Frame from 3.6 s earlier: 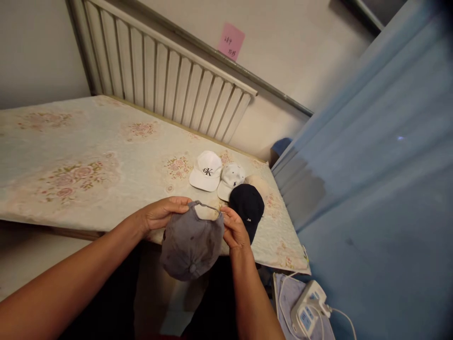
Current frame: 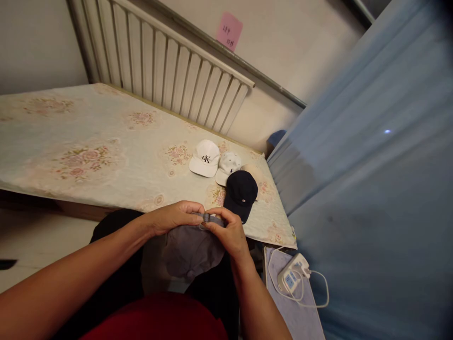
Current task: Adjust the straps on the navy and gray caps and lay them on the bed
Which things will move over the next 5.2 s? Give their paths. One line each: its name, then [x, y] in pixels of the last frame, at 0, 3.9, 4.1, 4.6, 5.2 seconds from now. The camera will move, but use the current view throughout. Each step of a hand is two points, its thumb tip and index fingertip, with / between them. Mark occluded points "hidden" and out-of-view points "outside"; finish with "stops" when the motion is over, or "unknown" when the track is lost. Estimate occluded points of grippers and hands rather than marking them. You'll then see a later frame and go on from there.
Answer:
gray baseball cap: [187, 255] [211, 181] stops
right hand: [204, 223]/[205, 216] [217, 204]/[213, 200] stops

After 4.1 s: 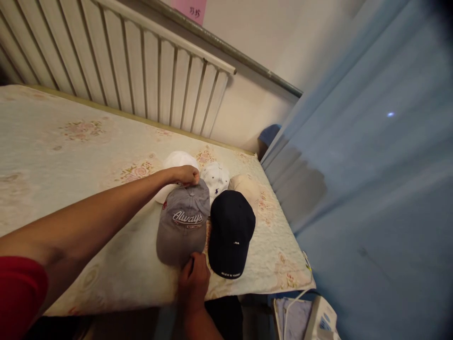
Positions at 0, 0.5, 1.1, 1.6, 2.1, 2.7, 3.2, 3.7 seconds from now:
left hand: [195, 185]/[197, 184] [190, 196]/[195, 196] [190, 195]/[196, 194] [171, 197]/[171, 196] [157, 245]/[158, 234] [164, 262]/[160, 240] [160, 268]/[159, 246] [157, 246]/[156, 236]
right hand: [195, 262]/[189, 256] [195, 262]/[189, 256] [194, 263]/[189, 257] [195, 263]/[190, 258] [200, 265]/[197, 262] [194, 249]/[196, 246] [190, 262]/[190, 267] [189, 274]/[192, 276]

